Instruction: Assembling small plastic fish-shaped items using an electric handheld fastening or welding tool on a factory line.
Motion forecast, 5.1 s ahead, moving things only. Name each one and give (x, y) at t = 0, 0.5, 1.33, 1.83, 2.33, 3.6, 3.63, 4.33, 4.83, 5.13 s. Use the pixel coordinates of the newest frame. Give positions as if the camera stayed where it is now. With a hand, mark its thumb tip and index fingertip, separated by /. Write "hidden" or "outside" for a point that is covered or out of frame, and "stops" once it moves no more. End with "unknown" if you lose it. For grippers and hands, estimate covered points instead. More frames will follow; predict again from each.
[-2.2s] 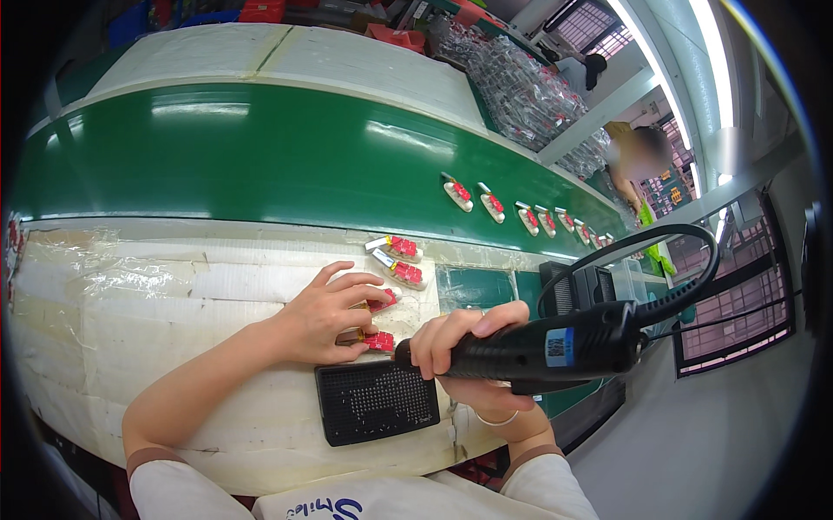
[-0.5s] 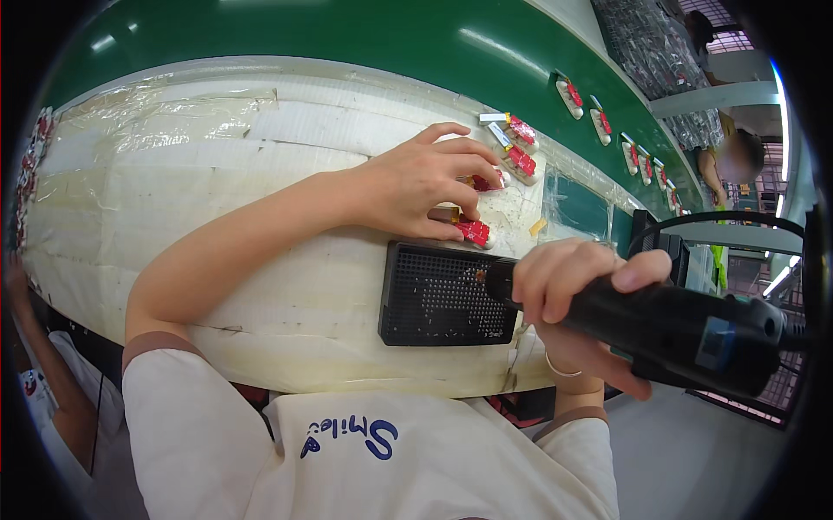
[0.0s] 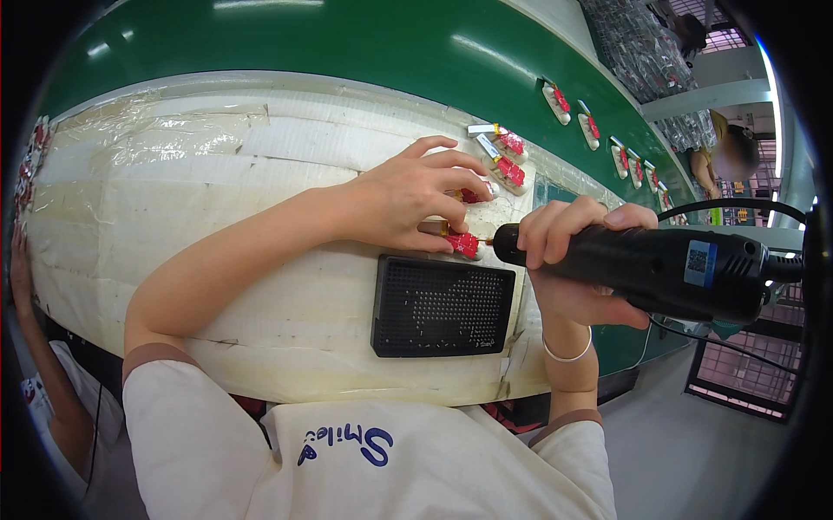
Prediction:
black electric screwdriver: (631, 266) (642, 295) (630, 305) (648, 294) (621, 242) hidden hidden (625, 233) (632, 284) (619, 279)
white plastic fish with red circuit board: (461, 243) (422, 227) (316, 168) stops
white plastic fish with red circuit board: (475, 194) (475, 194) (457, 240) (467, 236) (459, 234) (457, 243) (458, 242) (456, 247) (406, 203) (406, 203)
left hand: (446, 247)/(449, 233) (425, 230)/(431, 212) (447, 265)/(467, 250) (436, 262)/(449, 256) (435, 239)/(445, 231) (436, 251)/(446, 229) (437, 251)/(445, 230) (434, 253)/(436, 237) (442, 174)/(462, 157) (491, 167)/(503, 154)
right hand: (642, 361)/(616, 214) (660, 391)/(640, 254) (646, 401)/(608, 260) (663, 406)/(640, 248) (630, 344)/(596, 195) unknown

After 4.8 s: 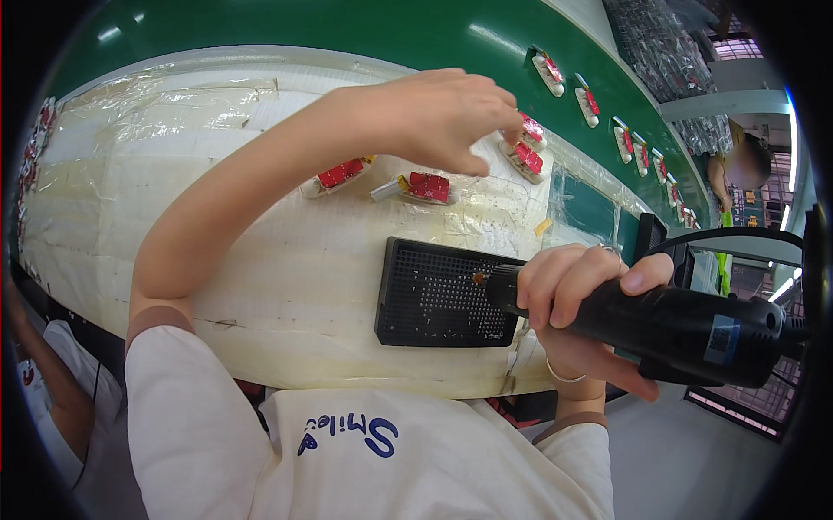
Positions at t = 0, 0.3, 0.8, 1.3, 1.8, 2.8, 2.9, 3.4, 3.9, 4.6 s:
black electric screwdriver: (644, 320) (634, 313) (637, 318) (648, 272) (642, 278) (651, 288) (648, 270) (639, 259) (629, 305) (648, 244)
white plastic fish with red circuit board: (525, 159) (531, 159) (490, 221) (487, 224) (488, 223) (472, 231) (473, 233) (471, 230) (400, 129) (400, 129)
white plastic fish with red circuit board: (531, 129) (531, 129) (531, 129) (531, 129) (531, 129) (531, 129) (531, 129) (531, 129) (521, 139) (478, 209)
left hand: (464, 163)/(486, 146) (512, 155)/(525, 142) (462, 225)/(469, 214) (455, 229)/(465, 223) (455, 232)/(462, 224) (453, 235)/(461, 219) (452, 235)/(462, 220) (452, 234)/(462, 217) (502, 144)/(520, 127) (454, 207)/(462, 194)
right hand: (650, 425)/(641, 285) (644, 412)/(620, 272) (641, 417)/(623, 275) (663, 379)/(641, 224) (646, 375)/(627, 228) (655, 402)/(666, 244) (653, 379)/(646, 222) (648, 368)/(634, 214) (645, 403)/(617, 266) (666, 363)/(638, 190)

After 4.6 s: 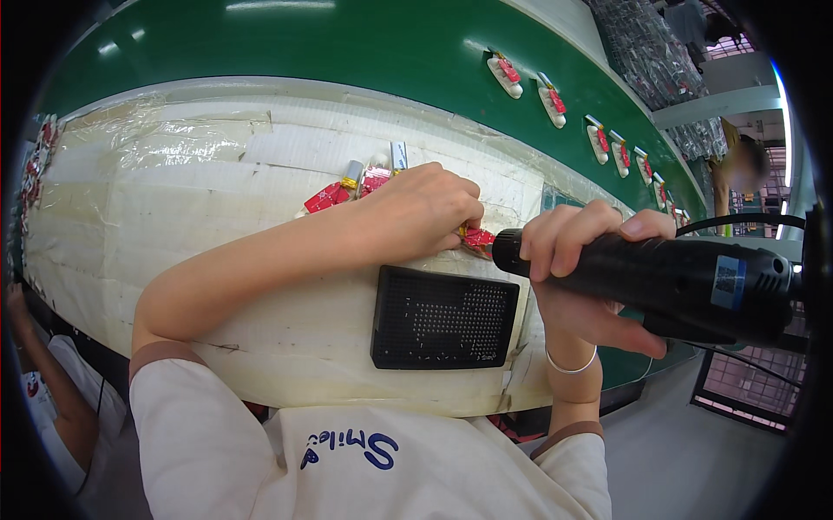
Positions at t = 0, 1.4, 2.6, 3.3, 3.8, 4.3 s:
black electric screwdriver: (644, 276) (632, 319) (642, 333) (646, 340) (644, 281) (670, 285)
white plastic fish with red circuit board: (327, 198) (327, 198) (327, 198) (327, 198) (327, 198) (311, 206)
white plastic fish with red circuit board: (478, 240) (478, 244) (477, 241) (474, 253) (473, 253) (437, 228)
left hand: (455, 238)/(462, 225) (463, 263)/(481, 240) (414, 313)/(427, 301) (456, 259)/(470, 243) (453, 258)/(465, 243) (407, 230)/(417, 212)
right hand: (663, 389)/(635, 223) (644, 413)/(625, 279) (649, 423)/(630, 292) (648, 430)/(638, 298) (660, 376)/(633, 236) (659, 361)/(642, 239)

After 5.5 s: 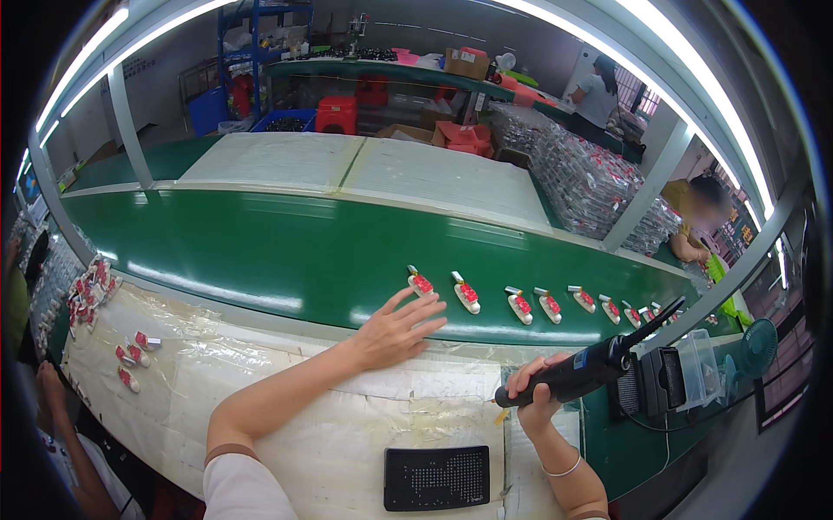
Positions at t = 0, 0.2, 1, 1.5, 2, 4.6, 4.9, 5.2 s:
black electric screwdriver: (573, 374) (572, 379) (578, 392) (580, 395) (580, 400) (579, 403) (587, 398) (601, 392)
left hand: (423, 339)/(441, 316) (423, 343)/(437, 328) (426, 353)/(437, 350) (431, 357)/(443, 354) (439, 359)/(451, 356) unknown
right hand: (539, 388)/(547, 358) (541, 392)/(549, 363) (545, 403)/(555, 374) (552, 410)/(560, 377) (557, 412)/(565, 381) (546, 407)/(558, 378) (569, 402)/(573, 376) (579, 394)/(578, 374)

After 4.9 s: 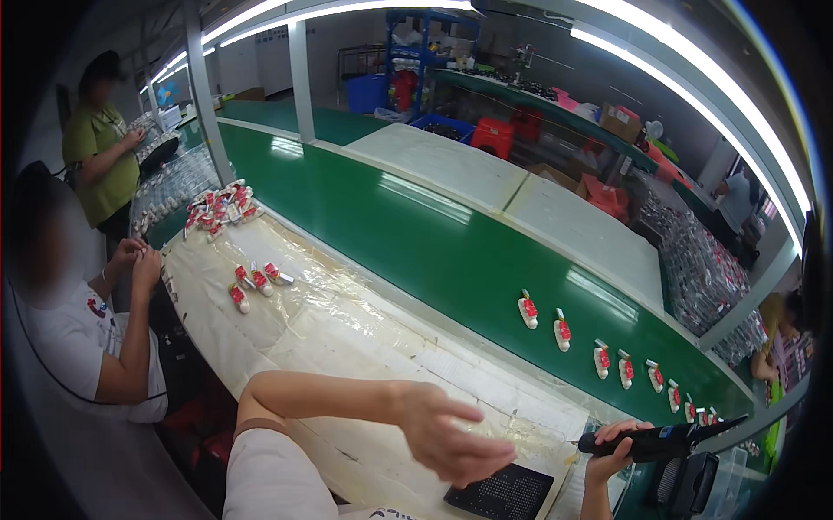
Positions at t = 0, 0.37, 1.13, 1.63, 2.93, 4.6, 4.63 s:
black electric screwdriver: (644, 443) (656, 443) (601, 447) hidden (649, 454) (660, 446) (661, 446)
white plastic fish with red circuit board: (527, 309) (527, 309) (527, 309) (527, 309) (527, 309) (533, 450) (535, 453)
white plastic fish with red circuit board: (562, 331) (562, 331) (562, 331) (562, 331) (562, 331) (561, 435) (564, 436)
left hand: (468, 475)/(494, 462) (503, 408)/(506, 398) (520, 413)/(531, 401) (560, 419)/(670, 414) (470, 493)/(522, 478) (528, 447)/(537, 437) (529, 447)/(538, 437)

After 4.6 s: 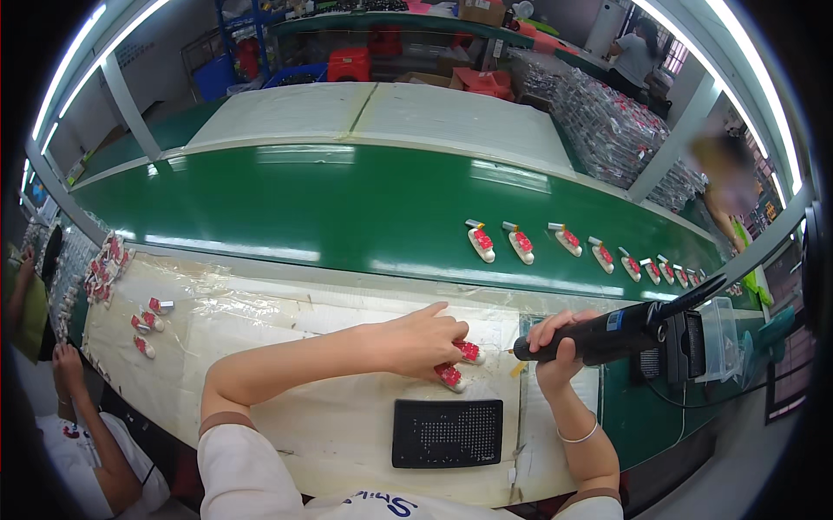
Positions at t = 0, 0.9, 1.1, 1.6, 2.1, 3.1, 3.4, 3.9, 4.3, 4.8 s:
black electric screwdriver: (595, 337) (593, 325) (602, 337) (555, 411) (541, 413) (512, 375) (504, 382) (524, 415) (523, 413) (540, 370)
white plastic fish with red circuit board: (482, 243) (498, 296) (470, 327) stops
white plastic fish with red circuit board: (521, 244) (510, 277) (479, 304) (472, 303) stops
left hand: (439, 373)/(446, 358) (492, 303)/(497, 284) (470, 337)/(477, 317) (447, 392)/(450, 375) (424, 417)/(417, 411) (438, 396)/(437, 380) (439, 395)/(432, 383) (439, 392)/(441, 378) (439, 393)/(437, 382) (438, 396)/(438, 385)
right hand: (563, 345)/(573, 315) (589, 358)/(577, 298) (614, 373)/(592, 295) (598, 483)/(547, 380) (560, 480)/(520, 387) (530, 449)/(490, 345) (517, 446)/(487, 351) (565, 492)/(508, 388) (551, 487)/(505, 387) (569, 448)/(521, 337)

